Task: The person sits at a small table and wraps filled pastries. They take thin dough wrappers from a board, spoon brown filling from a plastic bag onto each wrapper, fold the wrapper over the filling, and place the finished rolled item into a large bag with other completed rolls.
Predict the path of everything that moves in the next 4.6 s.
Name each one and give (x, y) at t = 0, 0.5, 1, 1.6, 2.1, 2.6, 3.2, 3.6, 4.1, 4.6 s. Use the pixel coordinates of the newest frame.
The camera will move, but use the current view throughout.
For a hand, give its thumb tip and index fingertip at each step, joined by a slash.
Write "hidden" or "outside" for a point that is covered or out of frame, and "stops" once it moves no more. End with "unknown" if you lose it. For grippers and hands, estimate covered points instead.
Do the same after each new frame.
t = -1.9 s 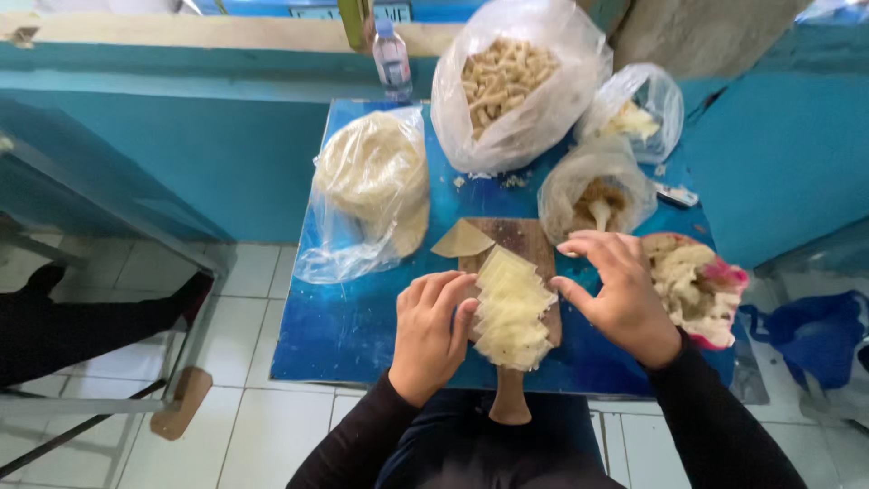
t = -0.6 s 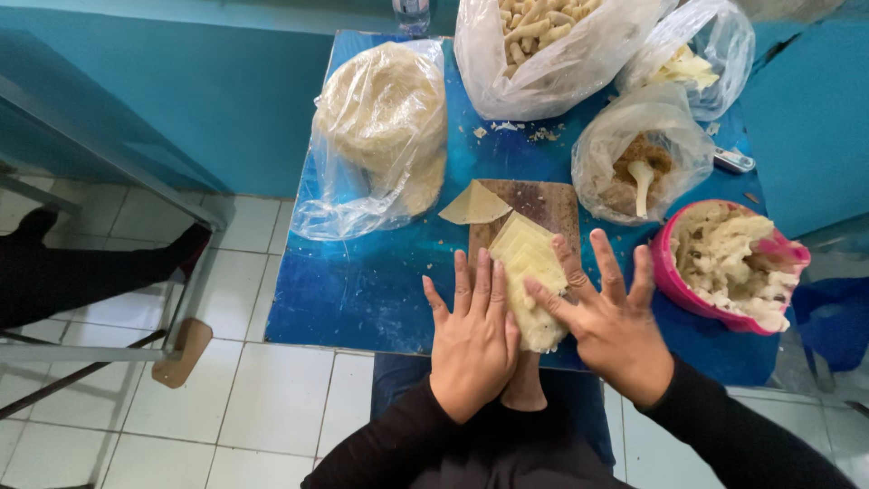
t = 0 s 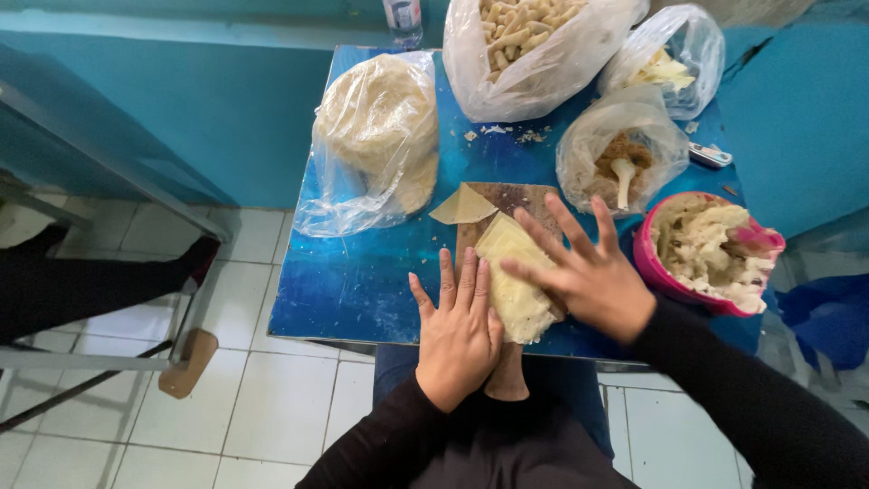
left hand: (493, 313)/(480, 260) (494, 314)/(481, 262) (496, 317)/(484, 265) (497, 311)/(485, 260) (493, 311)/(483, 261) (490, 310)/(481, 259) (492, 312)/(482, 262) (492, 312)/(483, 263) (492, 288)/(477, 249) (496, 305)/(484, 259)
right hand: (538, 280)/(499, 258) (530, 250)/(493, 226) (614, 265)/(568, 240) (595, 233)/(574, 193) (667, 322)/(678, 287) (728, 287)/(712, 272) (729, 296)/(712, 300) (756, 290)/(726, 290) (571, 269)/(530, 238) (528, 325)/(522, 282)

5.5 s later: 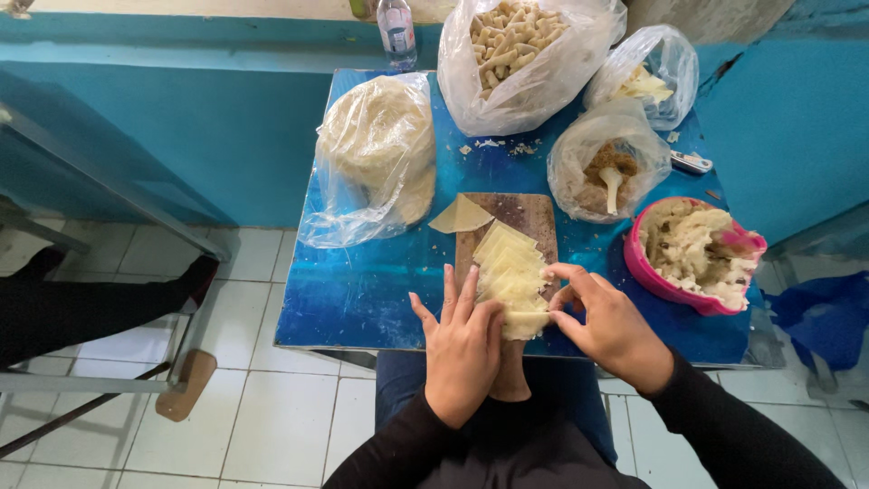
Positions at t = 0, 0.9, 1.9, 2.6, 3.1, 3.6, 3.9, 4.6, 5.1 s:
left hand: (497, 317)/(497, 312) (504, 323)/(496, 308) (490, 295)/(472, 247) stops
right hand: (553, 317)/(546, 270) (529, 292)/(520, 252) (536, 276)/(490, 258) (535, 239)/(494, 221) (603, 282)/(532, 274) (555, 254)/(506, 243) (548, 249)/(520, 252) (577, 254)/(527, 237) (566, 259)/(528, 241)

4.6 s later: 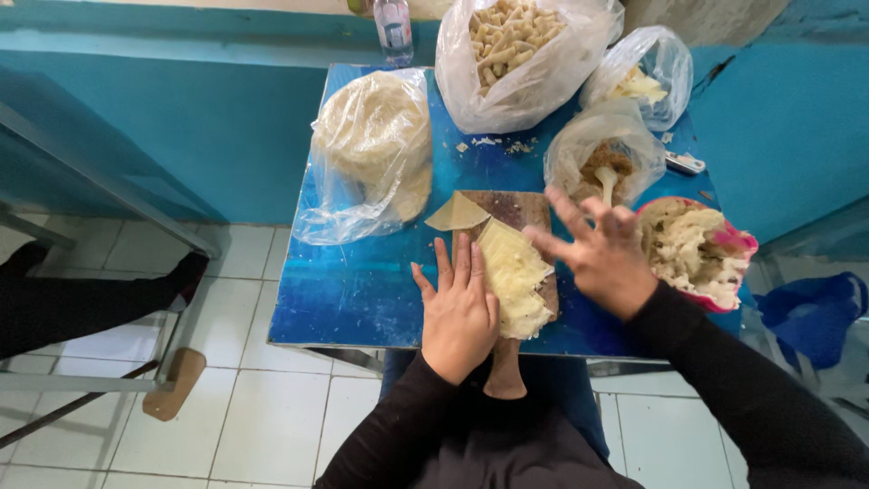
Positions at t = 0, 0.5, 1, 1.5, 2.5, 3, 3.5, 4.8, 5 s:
small white plastic spoon: (607, 183) (607, 183) (607, 183) (607, 183) (635, 134) (657, 148) (659, 138) (660, 155) (667, 156)
clear plastic bag of brown filling: (604, 158) (604, 158) (604, 158) (604, 158) (602, 166) (594, 174) (599, 174) stops
left hand: (490, 295)/(471, 244) (490, 298)/(470, 248) (487, 296)/(470, 245) (488, 294)/(470, 243) (601, 156)/(547, 112) (607, 163)/(582, 134) (603, 133)/(601, 130) (616, 128)/(603, 94) (614, 139)/(613, 99)
right hand: (575, 254)/(524, 237) (563, 259)/(526, 241) (540, 248)/(520, 248) (618, 238)/(597, 223) (621, 137)/(636, 123) (642, 151)/(644, 142) (643, 144)/(649, 129) (656, 157)/(655, 142) (662, 156)/(657, 142)

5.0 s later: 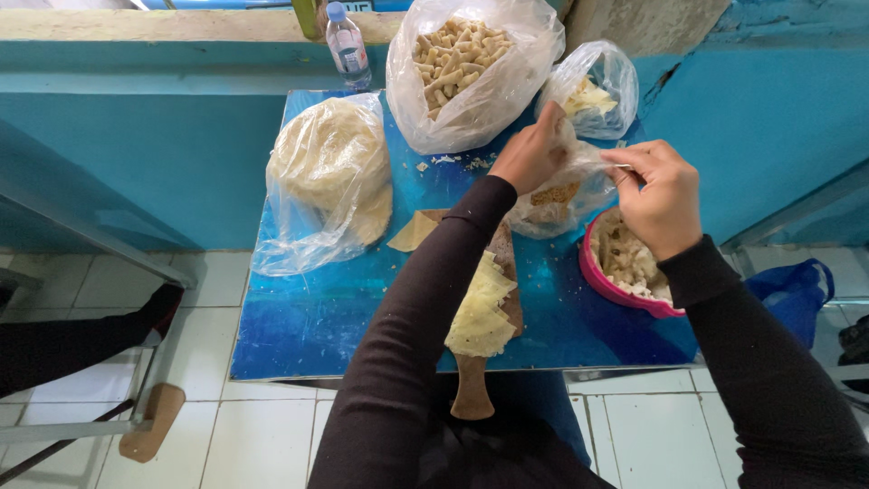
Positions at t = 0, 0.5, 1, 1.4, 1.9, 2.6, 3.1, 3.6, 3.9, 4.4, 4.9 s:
small white plastic spoon: (614, 167) (619, 170) (582, 167) (564, 176) (587, 176) (592, 191) (510, 305) (526, 290) (570, 197) (569, 205) (569, 205)
left hand: (570, 151)/(564, 113) (558, 139)/(538, 118) (542, 216)/(549, 204) (531, 238)/(542, 234) (528, 199)/(528, 158) (468, 277)/(465, 248) (452, 329)/(438, 326) (450, 330)/(440, 325) (451, 333)/(441, 331) (458, 332)/(456, 319) (464, 337)/(472, 311)
right hand: (611, 167)/(605, 153) (619, 172)/(616, 155) (584, 173)/(578, 161) (568, 179)/(557, 167) (591, 172)/(590, 166) (638, 174)/(621, 177) (549, 295)/(534, 290) (574, 324)/(549, 306) (572, 217)/(568, 197) (513, 333)/(522, 326) (502, 327)/(505, 317)

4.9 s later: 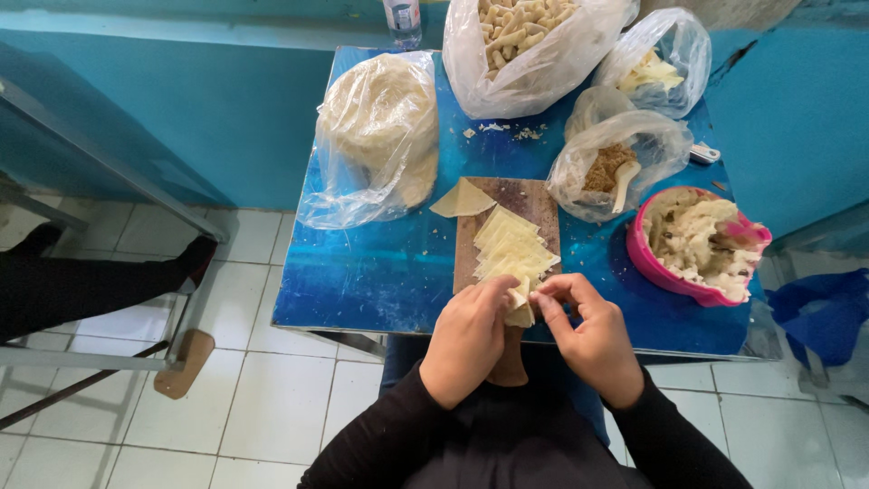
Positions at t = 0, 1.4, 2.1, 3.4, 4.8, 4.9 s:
thin yellow dough wrapper: (519, 303) (516, 295) (515, 292) (515, 282) (515, 249) (517, 255)
left hand: (503, 306)/(514, 282) (497, 295)/(506, 290) (492, 299)/(500, 288) (498, 285)/(500, 282) (501, 276)/(491, 232) (511, 274)/(513, 236)
right hand: (541, 301)/(544, 292) (532, 301)/(523, 291) (530, 292)/(527, 284) (523, 284)/(525, 279) (524, 251)/(517, 243) (528, 258)/(520, 249)

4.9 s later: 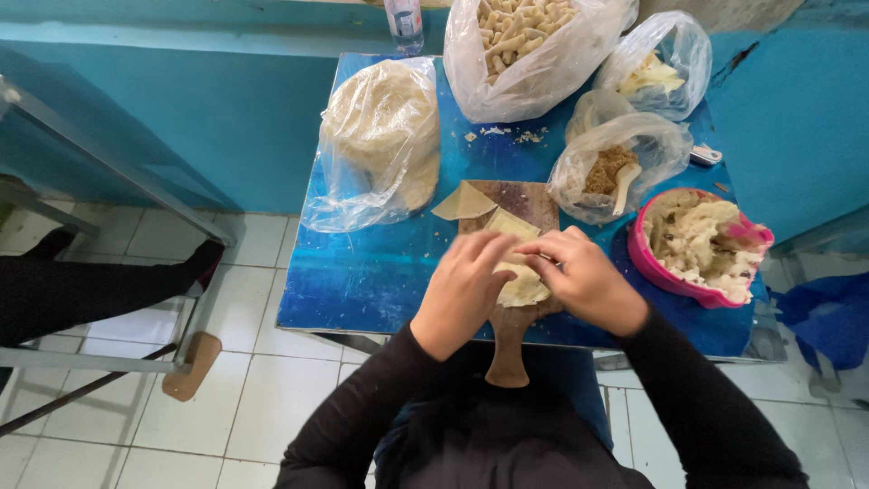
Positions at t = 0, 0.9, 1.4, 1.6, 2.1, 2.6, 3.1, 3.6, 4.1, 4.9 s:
small white plastic spoon: (626, 183) (630, 185) (645, 162) (642, 158) (640, 167) (634, 166) (631, 162) (605, 222) (540, 273) (610, 188)
large plastic bag of rolled pastries: (531, 46) (534, 42) (538, 65) (539, 56) (536, 57) (534, 65) stops
left hand: (512, 277)/(514, 239) (519, 97)/(530, 60) (524, 155)/(541, 151) (541, 98)/(550, 89) (555, 103)/(522, 90) (496, 243)/(484, 227) (499, 284)/(480, 273) (537, 402)/(504, 305) (510, 314)/(490, 279) (493, 284)/(487, 283)
right hand: (529, 261)/(521, 251) (612, 186)/(625, 181) (649, 148)/(646, 150) (658, 136)/(652, 141) (677, 141)/(663, 150) (674, 143)/(662, 151) (671, 139)/(660, 147) (663, 206)/(647, 207) (582, 289)/(572, 275) (616, 214)/(616, 188)

